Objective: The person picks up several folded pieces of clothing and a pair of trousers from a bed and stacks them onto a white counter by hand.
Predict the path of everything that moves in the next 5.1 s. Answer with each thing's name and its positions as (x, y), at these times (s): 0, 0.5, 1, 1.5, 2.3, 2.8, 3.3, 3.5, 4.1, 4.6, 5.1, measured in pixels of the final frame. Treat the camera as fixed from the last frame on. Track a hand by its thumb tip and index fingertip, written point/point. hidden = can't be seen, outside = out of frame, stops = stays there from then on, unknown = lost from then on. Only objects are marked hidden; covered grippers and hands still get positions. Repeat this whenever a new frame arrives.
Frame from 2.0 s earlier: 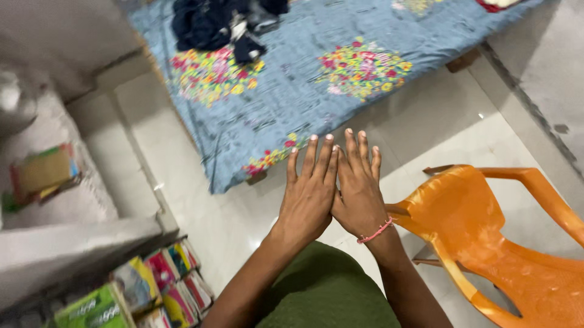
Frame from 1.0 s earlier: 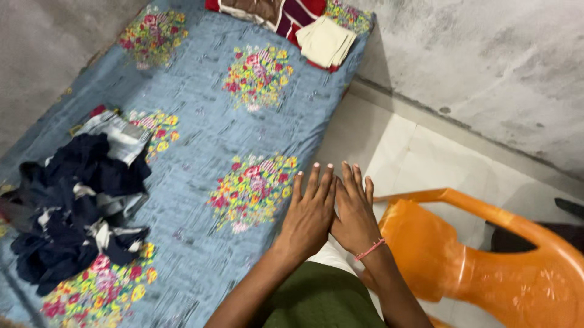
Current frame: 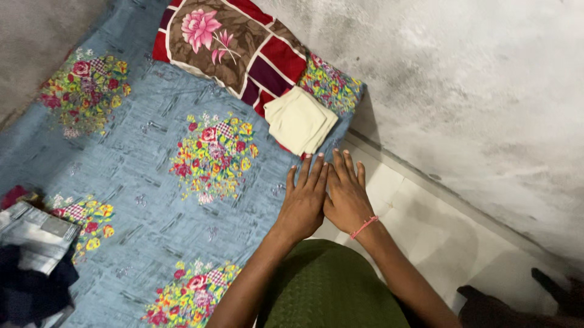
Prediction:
folded cream trousers: (299, 121) (301, 120) (300, 134) (294, 124) (282, 220) (256, 320) outside outside outside outside outside
left hand: (317, 199)/(324, 162) (301, 157)/(283, 150) (296, 142)/(293, 145) (287, 128)/(284, 134) (277, 258)/(263, 249) outside outside outside outside outside outside
right hand: (324, 192)/(329, 163) (312, 143)/(313, 123) (311, 122)/(323, 99) (306, 111)/(299, 104) (297, 196)/(273, 194) (246, 304)/(234, 300) outside outside outside outside outside

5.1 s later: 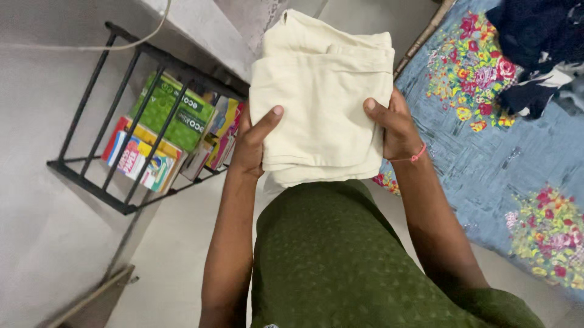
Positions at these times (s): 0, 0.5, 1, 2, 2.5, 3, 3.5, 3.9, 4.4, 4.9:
folded cream trousers: (321, 100) outside outside outside outside outside outside stops
left hand: (281, 109)/(280, 85) outside outside outside outside outside outside outside outside outside
right hand: (367, 103)/(357, 73) outside outside outside outside outside outside outside outside outside

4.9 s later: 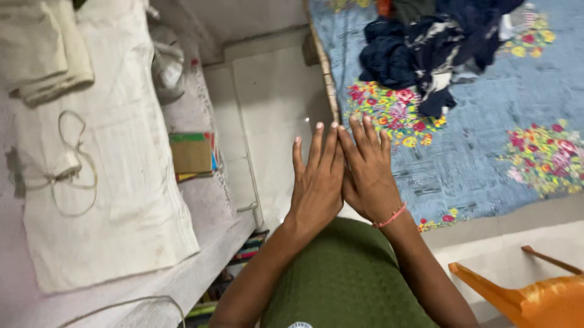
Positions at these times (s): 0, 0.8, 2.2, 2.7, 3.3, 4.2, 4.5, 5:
left hand: (335, 173)/(338, 134) (485, 267)/(516, 233) outside outside outside outside outside outside
right hand: (349, 170)/(341, 127) (496, 269)/(529, 234) outside outside outside outside outside outside

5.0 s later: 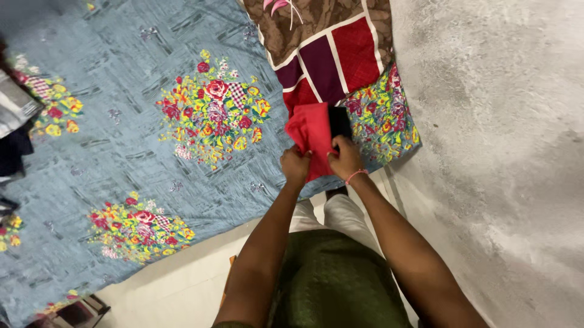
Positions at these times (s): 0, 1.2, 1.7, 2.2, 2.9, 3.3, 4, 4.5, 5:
folded red garment: (311, 138) (275, 216) (323, 166) (293, 165) outside outside outside outside outside
left hand: (311, 152)/(299, 148) (268, 204)/(284, 194) (314, 162)/(321, 147) (280, 184)/(276, 158) outside outside outside outside outside
right hand: (329, 153)/(334, 144) (282, 246)/(282, 233) (335, 194)/(343, 173) (314, 181)/(318, 158) outside outside outside outside outside

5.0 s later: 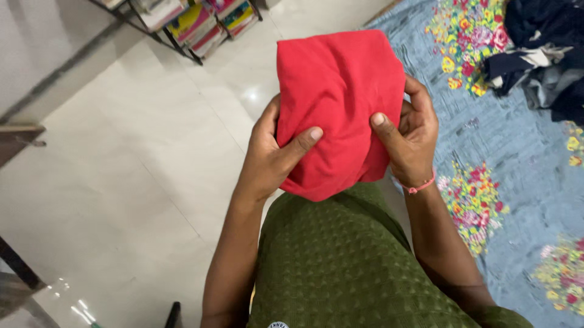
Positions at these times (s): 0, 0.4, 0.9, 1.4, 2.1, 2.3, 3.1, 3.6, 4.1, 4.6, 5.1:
folded red garment: (339, 112) outside outside outside outside outside outside outside outside outside outside
left hand: (322, 129)/(311, 91) outside outside outside outside outside outside outside outside outside outside
right hand: (376, 114)/(393, 76) outside outside outside outside outside outside outside unknown

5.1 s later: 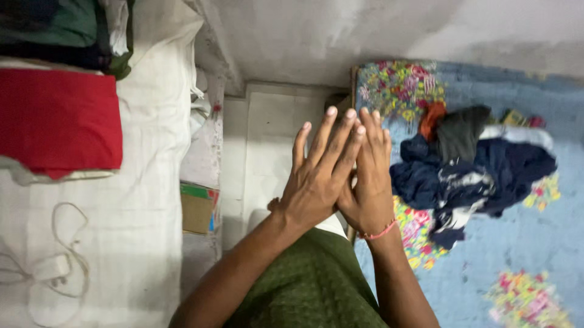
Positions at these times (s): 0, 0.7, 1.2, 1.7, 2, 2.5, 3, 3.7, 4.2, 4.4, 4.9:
left hand: (349, 166)/(359, 127) (368, 317)/(394, 295) outside outside outside outside outside outside outside outside outside
right hand: (340, 167)/(354, 120) (369, 321)/(398, 294) outside outside outside outside outside outside outside outside outside

